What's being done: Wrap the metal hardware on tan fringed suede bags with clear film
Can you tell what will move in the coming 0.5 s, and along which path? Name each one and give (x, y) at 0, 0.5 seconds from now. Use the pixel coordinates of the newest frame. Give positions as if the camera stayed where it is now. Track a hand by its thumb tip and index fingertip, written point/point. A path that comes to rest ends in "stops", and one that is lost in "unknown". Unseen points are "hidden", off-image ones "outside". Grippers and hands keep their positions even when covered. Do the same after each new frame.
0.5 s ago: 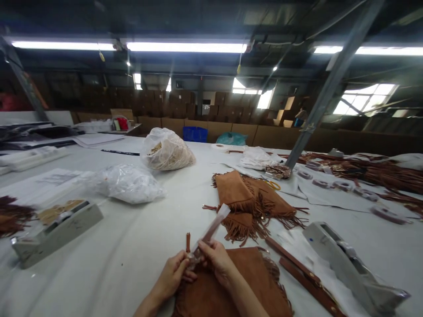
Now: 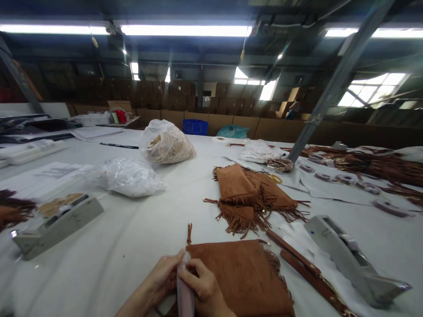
right hand: (183, 281)/(176, 274) (184, 257)/(184, 274)

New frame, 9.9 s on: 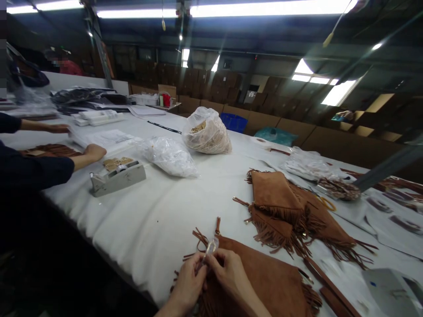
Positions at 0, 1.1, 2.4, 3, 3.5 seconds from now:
tan fringed suede bag: (254, 286) (259, 276) (259, 281) (260, 294) (253, 292)
left hand: (210, 261)/(211, 260) (208, 246)/(206, 256) (212, 247)/(205, 243) (197, 276)/(209, 254) unknown
right hand: (208, 254)/(207, 266) (212, 255)/(215, 257) (214, 250)/(218, 239) (208, 253)/(217, 244) (242, 252)/(239, 243)

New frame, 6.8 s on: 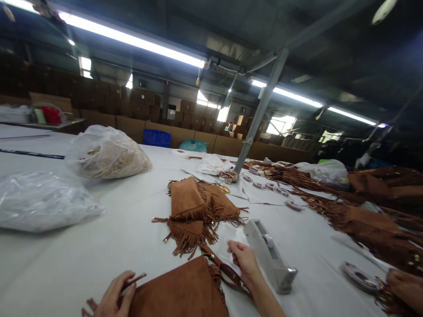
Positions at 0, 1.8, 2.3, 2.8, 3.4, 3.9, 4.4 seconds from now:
tan fringed suede bag: (175, 295) (174, 278) (153, 313) (158, 310) (147, 312) (150, 304) (145, 305)
small clear film piece: (228, 249) (160, 261) (171, 256) (165, 261) (165, 257) (165, 253) (150, 258)
left hand: (129, 283)/(132, 274) (155, 283)/(148, 303) (132, 263)/(129, 272) (140, 269)/(142, 271) (133, 269)/(128, 277) (133, 262)/(136, 271) (130, 272)/(136, 272)
right hand: (229, 240)/(226, 249) (153, 275)/(152, 281) (164, 258)/(168, 260) (165, 248)/(169, 261) (165, 247)/(167, 259) (166, 246)/(167, 256) (153, 247)/(152, 256)

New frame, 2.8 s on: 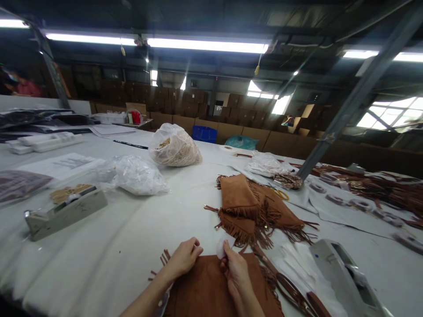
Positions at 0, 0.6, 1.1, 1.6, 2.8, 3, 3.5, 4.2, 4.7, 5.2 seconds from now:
tan fringed suede bag: (215, 289) (208, 285) (212, 280) (208, 279) (213, 274) (213, 274) (221, 276) (218, 275) (219, 276) (221, 279)
small clear film piece: (223, 249) (223, 246) (223, 243) (212, 242) (195, 231) (194, 233) (210, 231) (203, 236) (201, 238) (200, 239)
left hand: (200, 248)/(201, 250) (196, 245)/(192, 250) (198, 240)/(199, 248) (196, 247)/(199, 249) (185, 249)/(188, 241) (180, 251)/(183, 242) (196, 248)/(195, 233) (195, 250)/(194, 243) (189, 242)/(193, 238) (196, 253)/(192, 257)
right hand: (224, 238)/(226, 252) (225, 238)/(224, 249) (225, 236)/(224, 246) (215, 234)/(212, 241) (195, 231)/(195, 246) (193, 233)/(195, 248) (209, 229)/(211, 247) (202, 233)/(205, 250) (198, 241)/(201, 253) (199, 229)/(197, 233)

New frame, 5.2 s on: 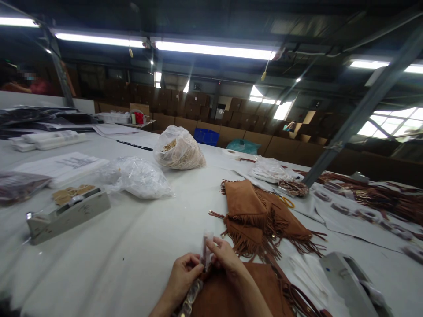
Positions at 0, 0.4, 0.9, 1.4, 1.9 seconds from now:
tan fringed suede bag: (231, 295) (237, 295) (242, 295) (242, 297) (245, 300)
small clear film piece: (208, 249) (207, 249) (206, 250) (209, 254) (217, 257)
left hand: (204, 264)/(200, 268) (202, 260)/(205, 259) (203, 262)/(205, 261) (202, 266)/(205, 270) (206, 270)/(210, 270)
right hand: (207, 238)/(204, 242) (204, 245)/(206, 255) (205, 256)/(205, 262) (208, 267)/(205, 269) (208, 261)/(208, 266)

